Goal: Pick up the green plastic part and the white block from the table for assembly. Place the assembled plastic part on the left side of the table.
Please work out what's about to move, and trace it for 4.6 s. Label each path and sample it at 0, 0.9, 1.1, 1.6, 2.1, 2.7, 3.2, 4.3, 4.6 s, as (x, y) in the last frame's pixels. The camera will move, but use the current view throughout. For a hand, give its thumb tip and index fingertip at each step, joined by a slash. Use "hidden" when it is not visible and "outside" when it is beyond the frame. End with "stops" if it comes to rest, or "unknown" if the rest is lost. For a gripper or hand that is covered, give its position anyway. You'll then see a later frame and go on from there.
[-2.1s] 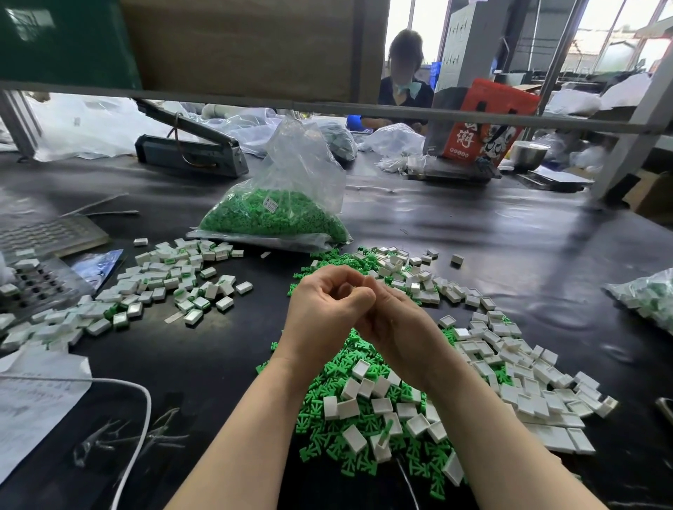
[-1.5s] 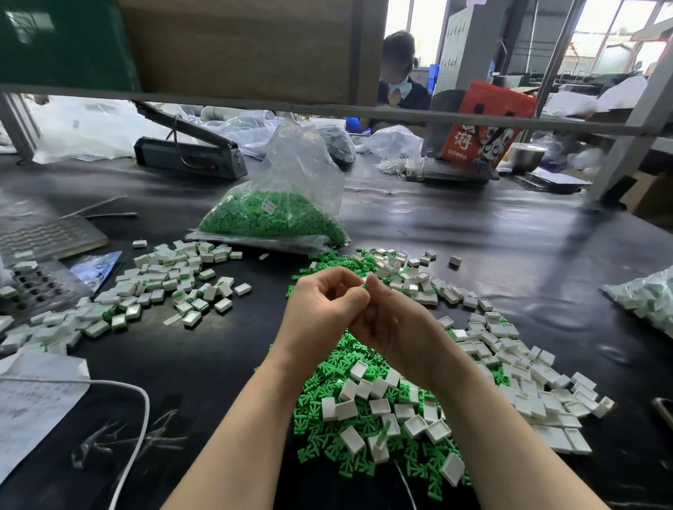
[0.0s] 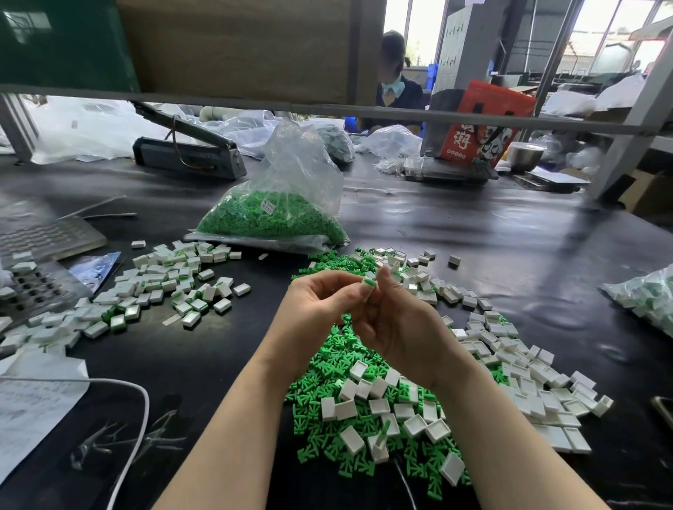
white plastic block: hidden hidden hidden (370, 290) (356, 286) (342, 273) (350, 270) (360, 279) (368, 281)
left hand: (370, 288)/(374, 289) (200, 285)/(222, 279) (216, 280)/(236, 269) (368, 296)/(377, 302) (372, 296)/(365, 278) (350, 273)/(345, 263) (354, 278)/(356, 262) (359, 275)/(368, 283) (368, 282)/(374, 288)
right hand: (376, 266)/(348, 297) (445, 303)/(441, 302) (445, 312)/(450, 312) (368, 295)/(367, 280) (371, 345)/(369, 333) (382, 290)/(371, 277) (377, 283)/(379, 274) (366, 285)/(371, 279) (376, 288)/(376, 279)

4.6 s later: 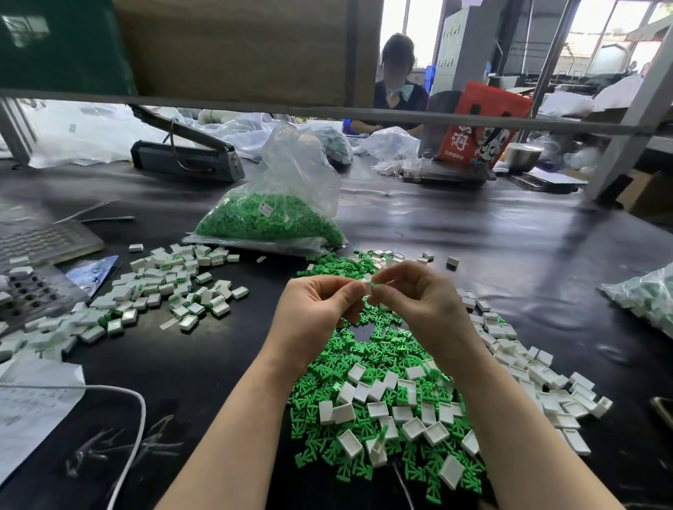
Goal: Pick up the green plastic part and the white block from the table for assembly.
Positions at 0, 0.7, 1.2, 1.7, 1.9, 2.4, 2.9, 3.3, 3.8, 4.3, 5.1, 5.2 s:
white plastic block: (365, 284) (361, 303) (359, 310) (354, 305) (356, 307) (356, 315) (356, 309) (356, 304) (366, 294) (365, 287) stops
green plastic clip: (370, 283) (366, 302) (363, 310) (357, 304) (359, 307) (359, 315) (359, 309) (358, 304) (368, 294) (367, 289) hidden hidden
left hand: (365, 285)/(371, 291) (359, 303)/(363, 311) (358, 311)/(361, 322) (352, 302)/(355, 314) (355, 307)/(355, 316) (354, 315)/(356, 325) (355, 319)/(360, 329) (352, 306)/(359, 302) (361, 296)/(364, 297) (360, 291)/(363, 292) (356, 303)/(356, 304) (356, 303)/(359, 304)
right hand: (373, 291)/(373, 282) (366, 306)/(372, 324) (361, 316)/(371, 334) (355, 309)/(366, 323) (358, 311)/(369, 329) (357, 319)/(367, 342) (351, 325)/(365, 344) (356, 301)/(358, 330) (371, 275)/(348, 311) (367, 278)/(343, 299) (352, 294)/(331, 299) (352, 291)/(331, 298)

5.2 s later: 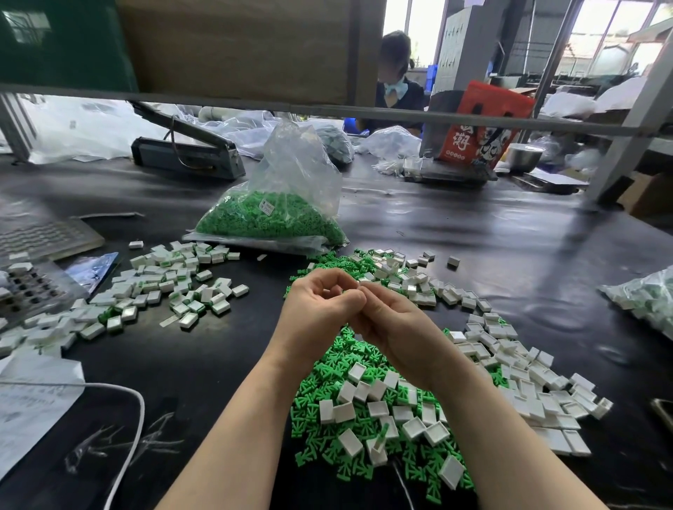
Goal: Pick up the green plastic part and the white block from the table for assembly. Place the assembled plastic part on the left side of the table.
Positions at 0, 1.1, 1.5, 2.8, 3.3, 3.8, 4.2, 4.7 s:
white plastic block: (363, 284) (358, 287) hidden (180, 315) stops
white plastic block: hidden hidden hidden hidden hidden (373, 291) (359, 282) (351, 277)
left hand: (358, 302)/(361, 304) (355, 288)/(356, 290) (236, 283)/(242, 283) (295, 266)/(311, 269) (309, 270)/(323, 274) (377, 303)/(380, 281) (366, 289)/(359, 285) (353, 279)/(351, 269)
right hand: (355, 290)/(333, 296) (368, 277)/(345, 317) (425, 299)/(425, 294) (408, 321)/(409, 314) (403, 312)/(406, 309) (378, 291)/(369, 296) (374, 342)/(380, 329) (380, 302)/(381, 300)

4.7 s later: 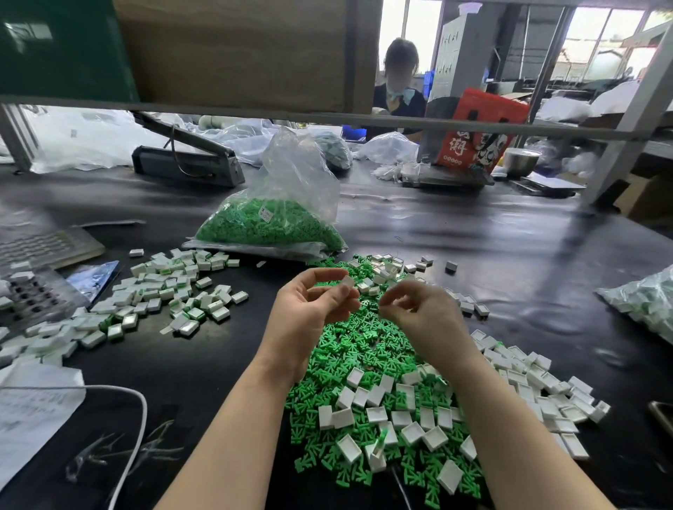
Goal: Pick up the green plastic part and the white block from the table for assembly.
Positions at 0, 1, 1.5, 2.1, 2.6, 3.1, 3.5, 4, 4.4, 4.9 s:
white plastic block: (348, 283) (351, 287) (361, 291) (357, 291) (362, 292) (362, 293) (363, 299) (361, 311) stops
green plastic clip: (380, 307) (370, 286) (370, 288) (370, 292) (374, 284) (368, 289) (368, 299) (365, 312) stops
left hand: (350, 285)/(348, 275) (350, 281)/(356, 289) (358, 289)/(364, 292) (352, 290)/(360, 293) (358, 292)/(365, 293) (359, 291)/(364, 295) (362, 299)/(362, 305) (359, 312)/(361, 315) (357, 318)/(360, 325) (355, 316)/(360, 323)
right hand: (378, 307)/(378, 306) (371, 288)/(373, 282) (373, 284)/(378, 277) (373, 294)/(373, 286) (378, 280)/(380, 278) (371, 284)/(373, 286) (369, 301)/(373, 310) (365, 313)/(368, 332) (365, 319)/(370, 342) (362, 320)/(374, 340)

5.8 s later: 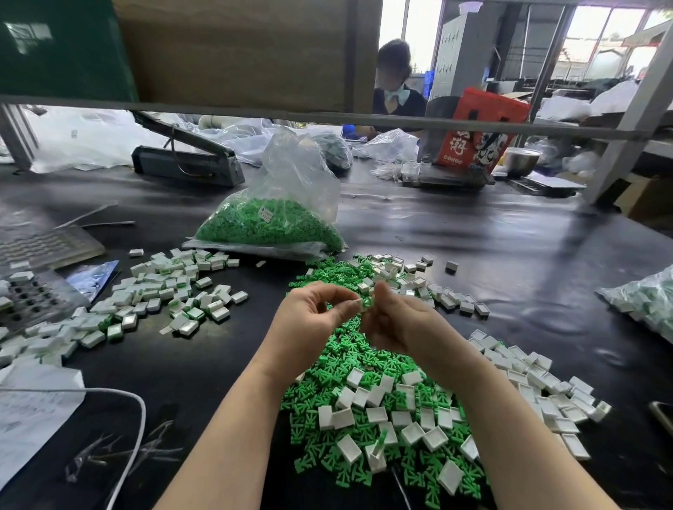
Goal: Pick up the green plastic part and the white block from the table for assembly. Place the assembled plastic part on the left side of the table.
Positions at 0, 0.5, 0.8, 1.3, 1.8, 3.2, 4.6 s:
white plastic block: (363, 302) (368, 288) (369, 288) hidden hidden hidden hidden
left hand: (358, 304)/(361, 302) (365, 294)/(371, 290) (364, 293)/(371, 293) (361, 301)/(361, 305) (361, 304)/(361, 313) (206, 298)/(233, 285) (343, 292)/(342, 279)
right hand: (372, 286)/(360, 330) (374, 276)/(352, 305) (374, 274)/(349, 303) (356, 287)/(327, 295) (355, 292)/(333, 307) (408, 315)/(405, 314) (369, 315)/(369, 321)

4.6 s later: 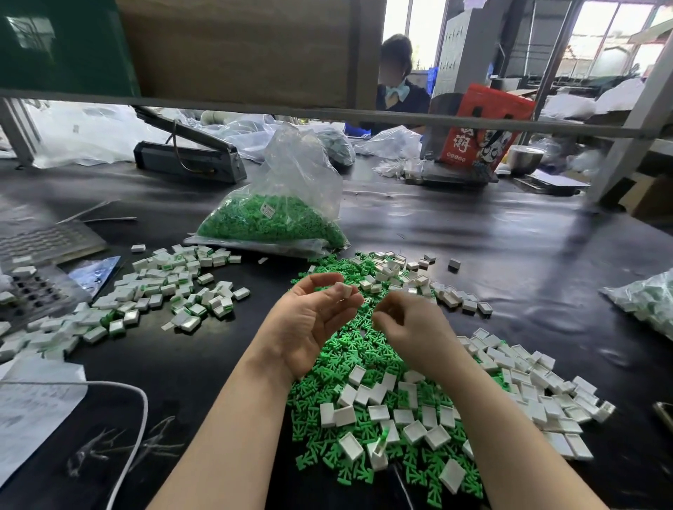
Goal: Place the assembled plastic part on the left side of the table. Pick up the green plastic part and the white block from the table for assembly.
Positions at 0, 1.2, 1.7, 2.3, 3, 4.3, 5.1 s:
white plastic block: (349, 290) (367, 286) (366, 290) (365, 312) (365, 321) (361, 316) (359, 313)
green plastic clip: hidden (374, 285) (370, 291) (368, 312) (368, 320) (364, 316) (363, 314)
left hand: (345, 289)/(345, 276) (367, 288)/(368, 285) (364, 292)/(368, 289) (361, 310)/(368, 316) (362, 321)/(365, 326) (360, 316)/(358, 330) (357, 315)/(366, 313)
right hand: (371, 313)/(372, 319) (380, 279)/(382, 275) (373, 290)/(375, 288) (367, 315)/(379, 333) (368, 325)/(375, 340) (362, 320)/(372, 344) (358, 318)/(368, 344)

